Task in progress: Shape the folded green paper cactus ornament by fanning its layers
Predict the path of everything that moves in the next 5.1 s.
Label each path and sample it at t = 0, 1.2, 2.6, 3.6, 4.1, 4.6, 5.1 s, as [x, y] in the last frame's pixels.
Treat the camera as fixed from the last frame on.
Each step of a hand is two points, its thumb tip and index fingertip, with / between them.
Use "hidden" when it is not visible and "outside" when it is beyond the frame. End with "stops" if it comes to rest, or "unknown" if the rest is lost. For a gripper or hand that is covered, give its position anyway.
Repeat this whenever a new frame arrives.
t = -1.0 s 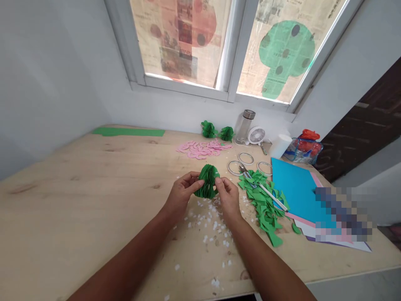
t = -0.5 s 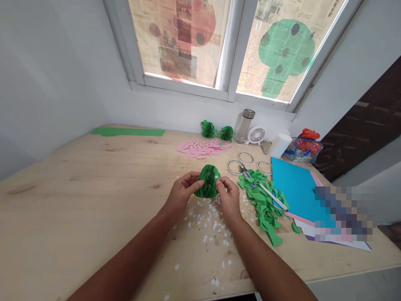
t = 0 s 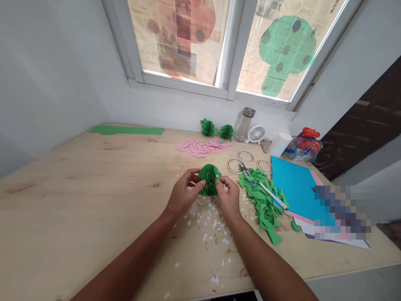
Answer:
left hand: [205, 182]/[203, 173] [202, 184]/[206, 185] [191, 175]/[193, 182] [206, 183]/[203, 174] [204, 185]/[204, 181] [203, 180]/[199, 177] [204, 180]/[199, 178]
right hand: [217, 180]/[214, 185] [208, 187]/[203, 187] [216, 183]/[212, 183] [210, 186]/[208, 185] [207, 189]/[205, 191] [209, 186]/[206, 183] [209, 184]/[207, 183]

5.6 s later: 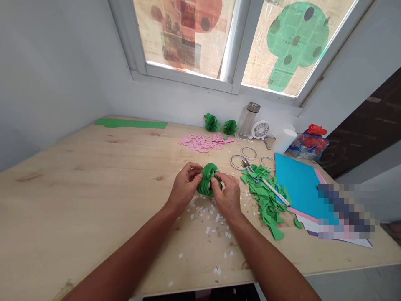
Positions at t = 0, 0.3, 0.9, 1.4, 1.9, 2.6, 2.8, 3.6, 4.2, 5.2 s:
left hand: [206, 175]/[203, 171] [209, 175]/[202, 169] [208, 175]/[207, 168] [207, 178]/[208, 169] [204, 179]/[208, 174] [206, 179]/[210, 178] [206, 179]/[211, 179] [204, 177]/[207, 180] [192, 170]/[195, 172] [211, 179]/[208, 171]
right hand: [214, 179]/[211, 178] [213, 180]/[210, 177] [217, 180]/[216, 171] [214, 181]/[211, 177] [213, 181]/[209, 182] [212, 182]/[207, 182] [212, 181]/[207, 182] [211, 181]/[206, 181] [218, 179]/[213, 176] [215, 180]/[212, 179]

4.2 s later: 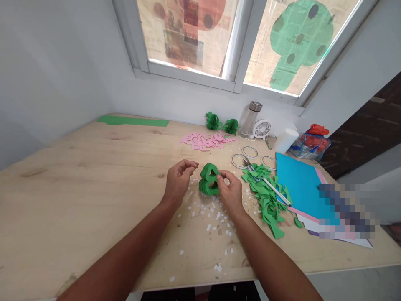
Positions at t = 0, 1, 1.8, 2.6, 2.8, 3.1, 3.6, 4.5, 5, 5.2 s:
folded green paper cactus ornament: [209, 179] [209, 180] [208, 177] [205, 171] [206, 171] [209, 174] [211, 174] [211, 175] [214, 172] [217, 170]
left hand: [194, 168]/[197, 170] [212, 177]/[209, 169] [210, 173]/[208, 164] [200, 166]/[199, 160] [202, 167]/[200, 160] [207, 171]/[204, 161] [211, 177]/[214, 178] [209, 176]/[211, 179] [200, 172]/[202, 173] [203, 169]/[203, 176]
right hand: [219, 177]/[215, 174] [217, 178]/[213, 177] [215, 179]/[214, 175] [215, 179]/[212, 180] [216, 178]/[213, 181] [217, 177]/[214, 180] [215, 179]/[211, 181] [214, 179]/[209, 181] [223, 173]/[218, 174] [226, 171]/[222, 171]

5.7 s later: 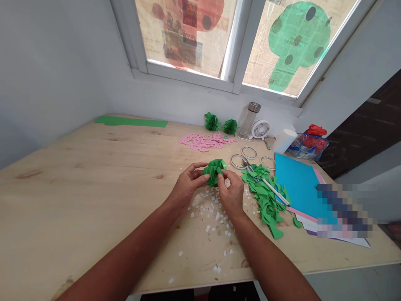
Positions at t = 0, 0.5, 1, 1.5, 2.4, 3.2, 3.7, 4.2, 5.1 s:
right hand: [221, 175]/[217, 174] [216, 178]/[214, 177] [214, 180]/[211, 178] [213, 182]/[210, 180] [213, 181]/[210, 178] [215, 176]/[211, 177] [219, 174]/[214, 179] stops

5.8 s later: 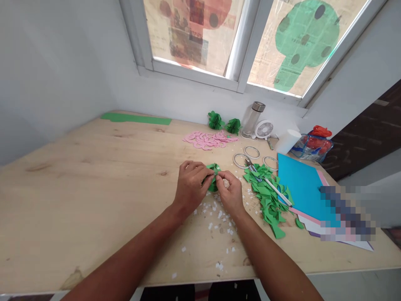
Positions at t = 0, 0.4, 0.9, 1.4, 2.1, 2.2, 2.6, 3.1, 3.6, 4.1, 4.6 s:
folded green paper cactus ornament: [213, 177] [213, 177] [214, 177] [214, 176] [212, 177] [212, 177] [214, 176] [218, 171] [217, 170] [216, 167] [217, 166]
left hand: [213, 176]/[217, 177] [213, 177]/[215, 181] [213, 176]/[216, 179] [211, 176]/[213, 177] [214, 176]/[216, 176] [214, 176]/[216, 177] [209, 173]/[210, 173] [209, 174]/[207, 174] [212, 173]/[211, 160] stops
right hand: [217, 178]/[212, 178] [218, 178]/[212, 176] [218, 177]/[212, 177] [222, 174]/[217, 174] [220, 176]/[215, 175] [220, 177]/[214, 176] [222, 175]/[217, 174] [230, 171]/[224, 170] [225, 174]/[220, 173] [221, 175]/[218, 173] [218, 177]/[214, 176]

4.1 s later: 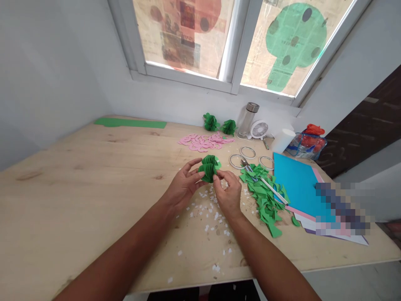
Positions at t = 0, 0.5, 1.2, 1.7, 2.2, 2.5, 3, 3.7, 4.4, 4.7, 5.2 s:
folded green paper cactus ornament: [210, 169] [211, 168] [210, 169] [212, 168] [210, 168] [211, 167] [212, 168] [200, 176] [200, 179] [203, 178] [205, 177]
left hand: [205, 173]/[203, 160] [210, 176]/[205, 160] [209, 185]/[214, 173] [209, 177]/[210, 167] [206, 173]/[202, 158] [207, 174]/[203, 159] [207, 172]/[205, 162] [203, 171]/[205, 162] [205, 174]/[203, 162] stops
right hand: [216, 177]/[213, 175] [212, 179]/[209, 178] [212, 183]/[211, 187] [209, 180]/[209, 182] [217, 178]/[212, 177] [217, 177]/[212, 176] [216, 178]/[211, 178] [212, 180]/[208, 182] [211, 179]/[208, 182] [217, 173]/[215, 177] [218, 172]/[218, 175]

